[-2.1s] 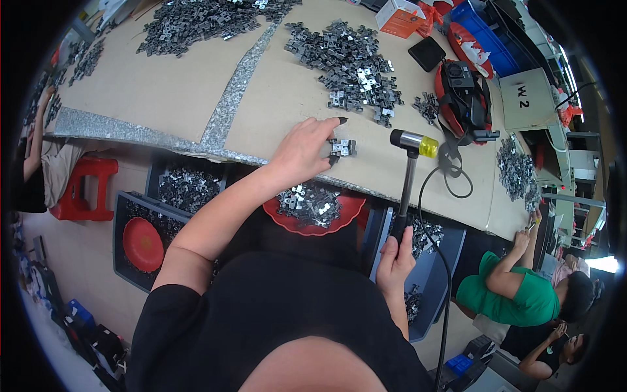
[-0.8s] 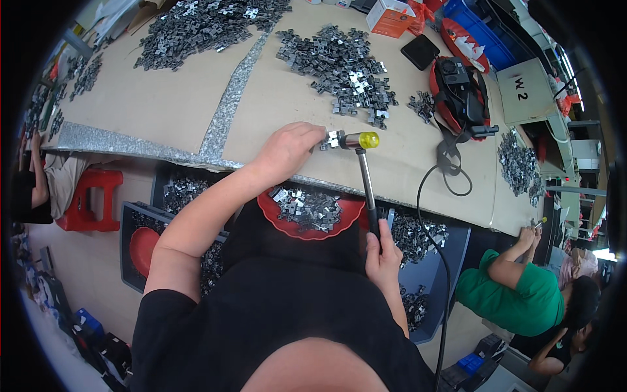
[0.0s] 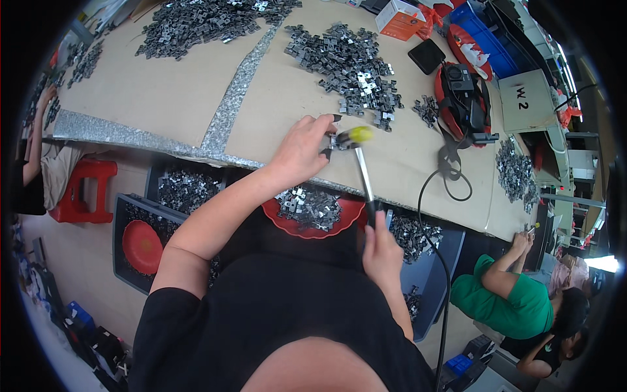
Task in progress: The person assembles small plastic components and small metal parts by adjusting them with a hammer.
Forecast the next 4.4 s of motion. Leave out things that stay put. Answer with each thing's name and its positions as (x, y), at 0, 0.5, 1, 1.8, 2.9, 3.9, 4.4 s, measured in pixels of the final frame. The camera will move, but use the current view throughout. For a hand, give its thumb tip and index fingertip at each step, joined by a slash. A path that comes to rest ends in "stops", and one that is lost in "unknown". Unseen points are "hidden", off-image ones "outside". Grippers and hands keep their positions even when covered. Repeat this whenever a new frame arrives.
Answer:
hammer with yellow and black head: (366, 183) (394, 190) (396, 191) (377, 190) (380, 194) (369, 193) (400, 195)
left hand: (324, 154)/(333, 122) (317, 190)/(337, 176) (320, 112)/(337, 100) (319, 100)/(331, 86) (321, 163)/(334, 131) (324, 164)/(335, 127) (321, 191)/(342, 179)
right hand: (371, 234)/(380, 217) (388, 238)/(401, 220) (388, 239)/(400, 222) (372, 236)/(385, 217) (375, 244)/(386, 229) (372, 242)/(382, 225) (388, 243)/(399, 228)

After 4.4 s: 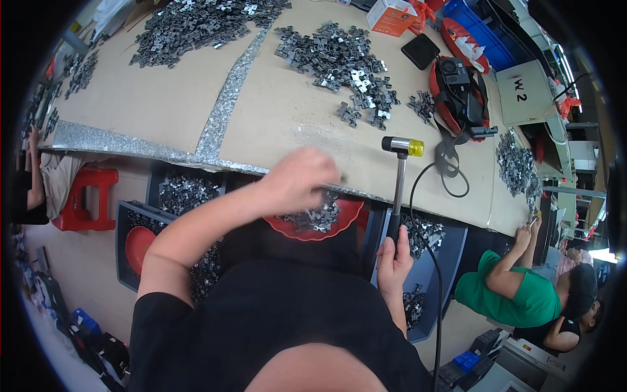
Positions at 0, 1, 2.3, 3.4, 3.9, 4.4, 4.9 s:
hammer with yellow and black head: (398, 193) (379, 179) (412, 189) (365, 175) (383, 174) (401, 179) (399, 186)
small metal hinge part: (349, 114) (340, 141) hidden hidden hidden hidden hidden
small metal hinge part: hidden hidden (374, 122) (331, 138) (333, 135) (332, 174) hidden
left hand: (317, 192)/(337, 179) (326, 157)/(335, 122) (364, 125)/(378, 106) (318, 150)/(329, 118) (318, 150)/(326, 114) (309, 183)/(332, 161) (347, 112)/(360, 101)
right hand: (387, 242)/(398, 226) (379, 231)/(389, 214) (396, 238)/(408, 222) (370, 226)/(380, 208) (379, 230)/(392, 215) (388, 233)/(400, 216) (389, 235)/(399, 219)

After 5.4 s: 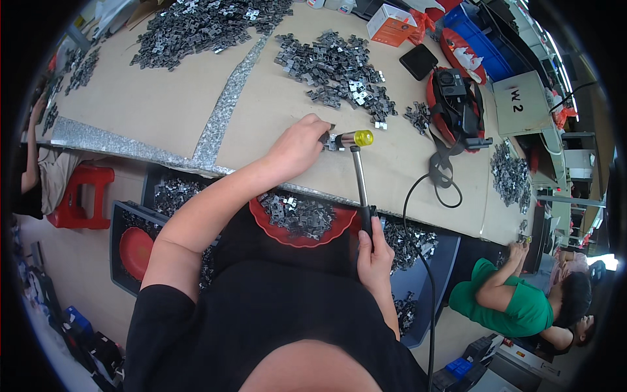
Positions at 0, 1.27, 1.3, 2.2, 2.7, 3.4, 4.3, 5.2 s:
hammer with yellow and black head: (362, 186) (390, 191) (389, 191) (365, 196) (373, 199) (382, 200) (444, 148) (431, 97)
left hand: (317, 144)/(327, 128) (307, 194)/(327, 175) (309, 187)/(329, 167) (304, 171)/(315, 156) (318, 166)/(337, 139) (319, 168)/(331, 133) (274, 77)/(282, 59) (348, 51)/(359, 47)
right hand: (364, 235)/(373, 219) (381, 240)/(395, 222) (380, 241)/(394, 222) (366, 247)/(375, 231) (370, 252)/(380, 236) (376, 251)/(386, 235) (416, 177)/(415, 174) (418, 126)/(427, 119)

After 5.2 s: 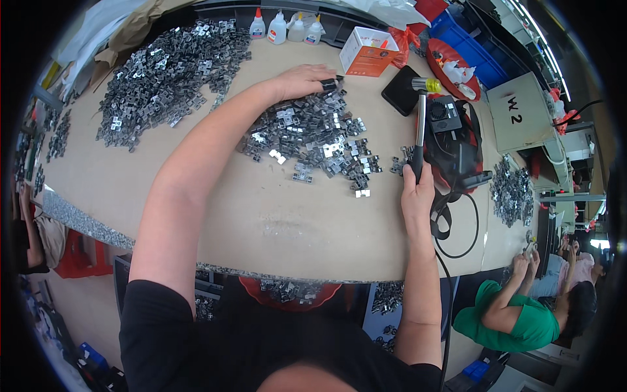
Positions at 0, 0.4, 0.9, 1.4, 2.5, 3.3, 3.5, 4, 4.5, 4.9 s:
hammer with yellow and black head: (420, 132) (392, 121) (390, 126) (375, 241) (338, 266) (353, 264) (367, 263) (346, 267) (327, 269) (393, 289)
heap of small metal hinge parts: (309, 132) (313, 162) (300, 185) stops
small metal hinge part: hidden hidden hidden hidden (291, 235) (292, 240) (292, 290) hidden hidden hidden
small metal hinge part: hidden hidden hidden hidden hidden hidden hidden (261, 230) (292, 245) (294, 242)
left hand: (321, 90)/(334, 80) (327, 118)/(343, 105) (266, 103)/(270, 84) (248, 217)/(245, 204) (284, 250)/(280, 220) (286, 259)/(283, 226) (283, 277)/(288, 258) (241, 235)/(244, 212) (278, 255)/(278, 230) (283, 256)/(279, 224)
right hand: (407, 171)/(417, 158) (382, 162)/(389, 147) (381, 172)/(388, 161) (357, 284)/(357, 279) (348, 312)/(358, 292) (352, 313)/(364, 296) (362, 311)/(375, 294) (349, 314)/(360, 296) (340, 312)/(348, 294) (356, 324)/(371, 311)

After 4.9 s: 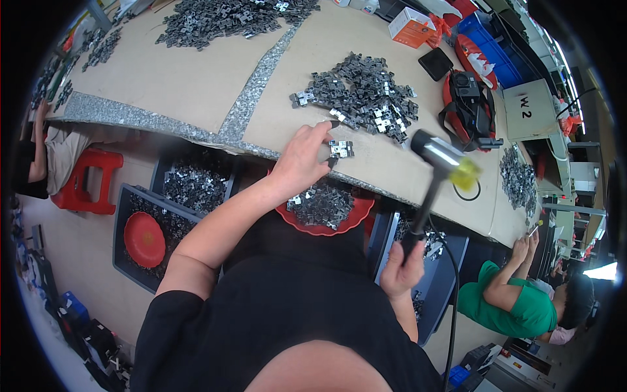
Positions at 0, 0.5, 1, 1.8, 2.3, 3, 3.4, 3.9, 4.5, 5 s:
hammer with yellow and black head: (426, 204) (396, 188) (375, 189) (393, 190) (382, 192) (369, 175) (361, 182) (366, 183) (397, 188) (378, 187)
small metal hinge part: (301, 99) (301, 99) (301, 99) (301, 99) (311, 117) (313, 116) (330, 147) hidden hidden hidden
left hand: (325, 165)/(331, 129) (325, 169)/(331, 132) (330, 166)/(340, 125) (311, 141)/(318, 112) (291, 134)/(307, 124) (309, 137)/(307, 107) (321, 161)/(330, 124) unknown
right hand: (387, 243)/(405, 225) (386, 237)/(399, 222) (379, 239)/(390, 222) (386, 240)/(398, 225) (380, 241)/(390, 225) (373, 226)/(384, 207) (372, 231)/(382, 212) (379, 233)/(390, 216) (389, 239)/(400, 223) (379, 236)/(390, 219)

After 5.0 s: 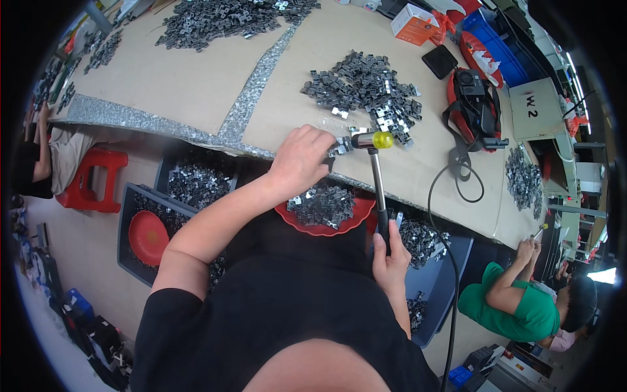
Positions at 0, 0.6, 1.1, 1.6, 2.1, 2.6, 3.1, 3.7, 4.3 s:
hammer with yellow and black head: (379, 188) (388, 186) (414, 190) (374, 188) (376, 186) (401, 190) (392, 190) (378, 192) (393, 189)
small metal hinge part: (359, 131) (359, 131) (359, 131) (348, 149) (348, 147) hidden hidden hidden hidden
small metal hinge part: hidden hidden hidden hidden hidden hidden (309, 88) (340, 150) (349, 150)
left hand: (322, 165)/(332, 143) (323, 164)/(334, 127) (336, 187)/(354, 160) (337, 161)/(347, 125) (336, 159)/(346, 124) (326, 171)/(339, 145) (294, 104)/(305, 90) (321, 161)/(336, 133) (335, 162)/(350, 125)
right hand: (379, 237)/(391, 221) (381, 238)/(393, 222) (400, 239)/(415, 221) (380, 236)/(392, 218) (384, 235)/(395, 217) (394, 240)/(407, 225) (388, 239)/(399, 225) (379, 241)/(391, 224) (388, 243)/(401, 225)

